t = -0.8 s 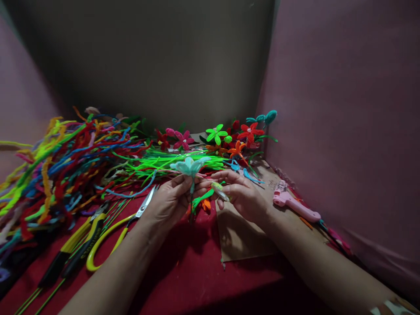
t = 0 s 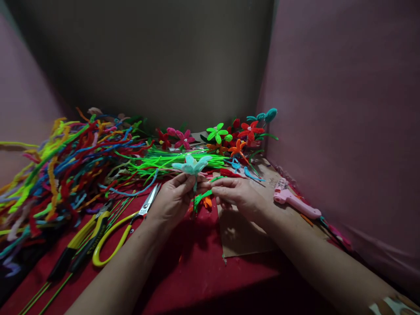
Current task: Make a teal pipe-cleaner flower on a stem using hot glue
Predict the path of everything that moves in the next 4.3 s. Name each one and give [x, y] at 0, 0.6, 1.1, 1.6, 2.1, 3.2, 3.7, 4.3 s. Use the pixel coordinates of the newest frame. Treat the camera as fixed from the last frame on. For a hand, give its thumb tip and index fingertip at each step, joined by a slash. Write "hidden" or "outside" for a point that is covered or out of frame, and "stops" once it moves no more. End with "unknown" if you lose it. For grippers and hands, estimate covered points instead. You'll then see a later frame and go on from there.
teal pipe-cleaner flower on a stem: [193, 169] [201, 176] [207, 177] [208, 177] [207, 177] [216, 185] [215, 177] [213, 178]
left hand: [200, 177]/[201, 176] [206, 184]/[207, 188] [209, 187]/[208, 189] [212, 185]/[211, 190] [206, 183]/[205, 197] [213, 194]/[211, 204] [215, 194]/[216, 188] [215, 190]/[209, 198]
right hand: [214, 188]/[210, 192] [210, 186]/[207, 191] [209, 184]/[205, 190] [210, 182]/[209, 187] [207, 186]/[208, 191] [214, 194]/[216, 195] [215, 187]/[218, 188] [214, 189]/[218, 190]

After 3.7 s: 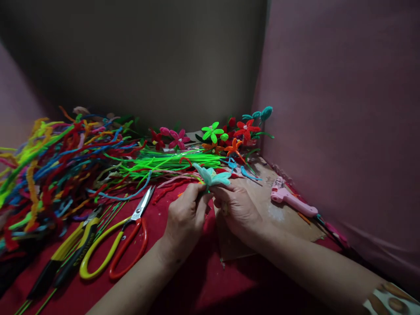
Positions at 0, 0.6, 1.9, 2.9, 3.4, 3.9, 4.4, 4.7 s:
small roll of pale green floral tape: [222, 208] [224, 207] [228, 206] [227, 206] [228, 205] [229, 210] [230, 208] [232, 205]
left hand: [211, 196]/[212, 190] [211, 192]/[205, 201] [212, 189]/[211, 199] [213, 191]/[211, 202] [217, 196]/[213, 203] [217, 198]/[219, 212] [212, 194]/[211, 199] [215, 194]/[210, 205]

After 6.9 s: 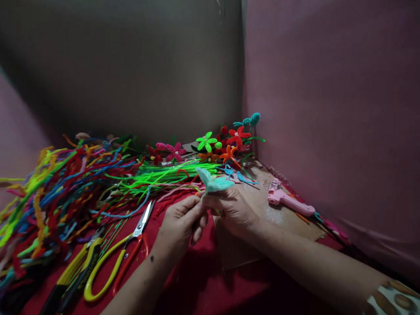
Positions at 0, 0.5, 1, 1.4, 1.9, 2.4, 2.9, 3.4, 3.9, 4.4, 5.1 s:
teal pipe-cleaner flower on a stem: [213, 185] [204, 175] [201, 172] [207, 176] [205, 180] [211, 182] [207, 180] [209, 181] [205, 178] [211, 181] [206, 179]
small roll of pale green floral tape: [220, 213] hidden hidden hidden [212, 208] stops
left hand: [206, 204]/[206, 215] [200, 195]/[203, 194] [197, 192]/[200, 199] [202, 198]/[204, 194] [198, 199]/[199, 203] [201, 203]/[203, 204] [199, 197]/[197, 207] [201, 205]/[203, 202] [200, 199]/[201, 204] [202, 202]/[204, 206] [199, 197]/[199, 204]
right hand: [205, 200]/[204, 201] [199, 188]/[198, 190] [198, 192]/[193, 193] [202, 190]/[198, 188] [200, 199]/[201, 202] [202, 197]/[205, 196] [203, 198]/[207, 200] [203, 195]/[205, 195] [201, 199]/[199, 196] [204, 197]/[205, 195] [202, 198]/[201, 197]

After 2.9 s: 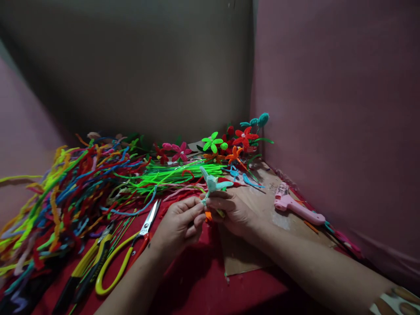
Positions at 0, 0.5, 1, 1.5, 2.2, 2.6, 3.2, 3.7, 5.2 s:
left hand: [204, 202]/[202, 212] [206, 209]/[208, 205] [205, 203]/[206, 208] [207, 206]/[209, 210] [204, 202]/[204, 209] [205, 205]/[206, 215] [207, 207]/[209, 205] [207, 208]/[210, 207] [207, 203]/[206, 210]
right hand: [208, 204]/[212, 206] [208, 200]/[210, 200] [206, 205]/[204, 201] [210, 203]/[210, 200] [207, 204]/[206, 202] [209, 206]/[209, 204] [208, 202]/[209, 201] [210, 202]/[210, 200] [208, 205]/[207, 203]

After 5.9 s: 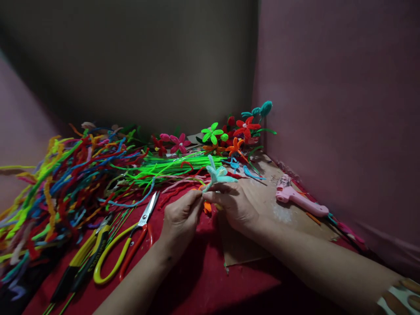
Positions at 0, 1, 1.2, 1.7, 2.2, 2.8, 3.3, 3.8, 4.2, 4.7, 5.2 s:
teal pipe-cleaner flower on a stem: [217, 175] [223, 175] [220, 172] [220, 167] [222, 168] [221, 167] [224, 169] [220, 165] [224, 164] [219, 161] [222, 170]
left hand: [205, 200]/[209, 199] [206, 198]/[208, 199] [205, 196]/[206, 200] [211, 202]/[208, 202] [205, 199]/[207, 208] [206, 197]/[205, 204] [209, 199]/[211, 207] [204, 195]/[205, 203] [211, 199]/[209, 205] [206, 199]/[211, 210] [210, 200]/[209, 205]

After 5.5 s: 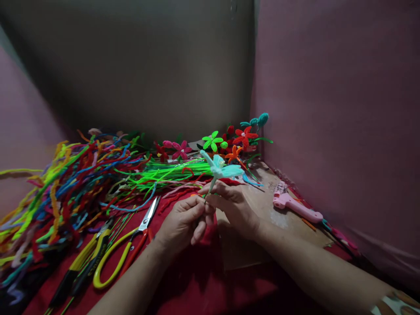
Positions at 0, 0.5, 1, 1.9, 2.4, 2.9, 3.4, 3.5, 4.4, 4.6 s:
teal pipe-cleaner flower on a stem: [219, 170] [220, 170] [223, 168] [225, 170] [224, 172] [228, 170] [222, 168] [222, 166] [224, 169] [224, 169]
right hand: [207, 198]/[199, 199] [208, 194]/[207, 199] [208, 197]/[206, 201] [211, 195]/[211, 197] [211, 194]/[213, 197] [212, 194]/[209, 194] [210, 194]/[207, 195] [211, 192]/[205, 194] stops

